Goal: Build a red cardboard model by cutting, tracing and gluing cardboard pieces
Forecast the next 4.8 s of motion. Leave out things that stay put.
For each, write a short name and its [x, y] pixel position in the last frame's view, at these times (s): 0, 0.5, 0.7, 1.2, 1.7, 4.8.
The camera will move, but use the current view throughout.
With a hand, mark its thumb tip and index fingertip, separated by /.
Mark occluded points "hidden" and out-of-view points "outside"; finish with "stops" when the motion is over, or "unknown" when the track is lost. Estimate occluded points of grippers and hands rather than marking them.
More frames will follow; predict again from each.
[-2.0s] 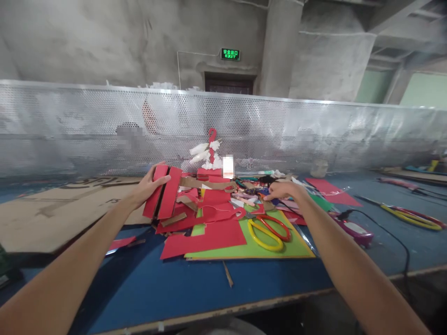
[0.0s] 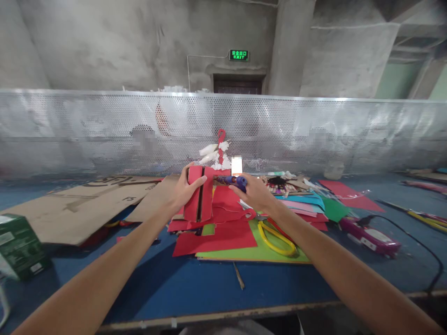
red cardboard model with brown strip: [199, 195] [199, 194] [197, 193] [199, 195] [199, 194] [185, 198]
left hand: [204, 176]/[196, 162] [204, 176]/[196, 163] [201, 173]/[193, 161] [204, 175]/[195, 163] [203, 173]/[194, 163] [232, 179]/[232, 178]
right hand: [231, 186]/[236, 185] [231, 186]/[237, 186] [234, 184]/[240, 185] [231, 185]/[238, 184] [237, 181]/[244, 184] [235, 186]/[239, 196]

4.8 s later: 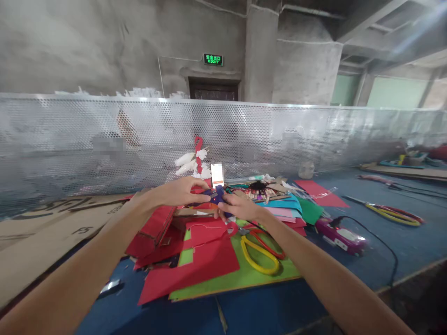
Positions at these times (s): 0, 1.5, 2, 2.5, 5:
red cardboard model with brown strip: [154, 229] [154, 224] [158, 210] [176, 211] [176, 211]
blue hot glue gun: [218, 195] [219, 193] [219, 195] [223, 192] [234, 191]
left hand: [210, 197]/[211, 195] [166, 195]/[164, 211] [171, 189]/[165, 189] [188, 189]/[179, 185] [186, 189]/[179, 186]
right hand: [213, 205]/[220, 214] [215, 198]/[224, 209] [212, 200]/[217, 203] [216, 195]/[221, 197] [229, 195]/[236, 203]

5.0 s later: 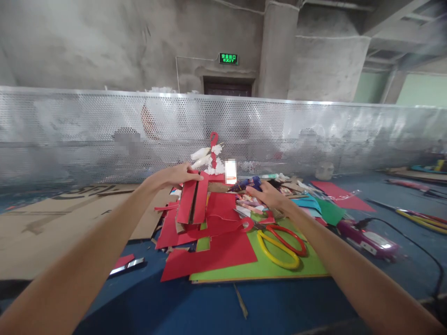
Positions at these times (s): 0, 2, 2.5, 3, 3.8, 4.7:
blue hot glue gun: [251, 184] [231, 186] [230, 186] [248, 185] [243, 184] [260, 187]
right hand: [246, 188]/[252, 197] [225, 188]/[231, 187] [226, 189]/[231, 189] [243, 187]/[245, 190] [241, 187]/[244, 191] [255, 189]/[257, 196]

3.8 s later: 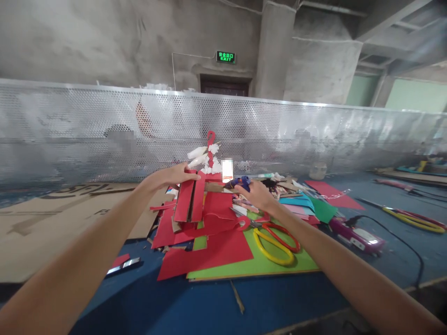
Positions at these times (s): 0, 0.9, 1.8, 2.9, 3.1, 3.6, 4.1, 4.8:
red cardboard model with brown strip: [190, 198] [190, 199] [190, 198] [191, 199] [190, 199] [190, 198] [189, 198] [179, 198]
blue hot glue gun: [240, 183] [257, 186] [248, 187] [243, 186] [256, 186] [259, 184] [264, 184] [255, 186]
left hand: [201, 177]/[193, 176] [200, 180]/[192, 176] [201, 179]/[192, 176] [200, 181]/[192, 176] [200, 181]/[193, 176] [200, 181]/[192, 176] [199, 181]/[191, 176] [190, 176]/[181, 176]
right hand: [238, 186]/[241, 190] [251, 188]/[254, 195] [245, 189]/[247, 191] [240, 187]/[241, 190] [253, 188]/[255, 192] [255, 187]/[257, 190] [258, 186]/[262, 194] [251, 189]/[253, 191]

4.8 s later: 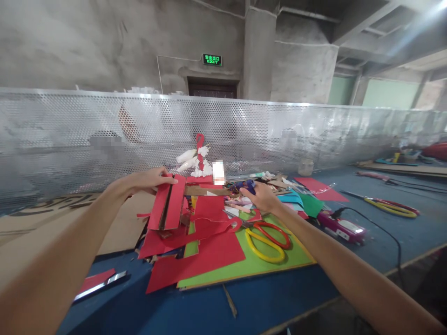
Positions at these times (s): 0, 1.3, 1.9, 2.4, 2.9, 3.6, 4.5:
blue hot glue gun: [245, 187] [250, 184] [241, 187] [245, 189] [235, 190] [218, 188] [254, 187]
right hand: [241, 190]/[243, 192] [245, 186]/[248, 190] [235, 190]/[238, 191] [241, 190]/[245, 194] [232, 194]/[235, 194] [212, 192]/[219, 193] [248, 189]/[251, 194]

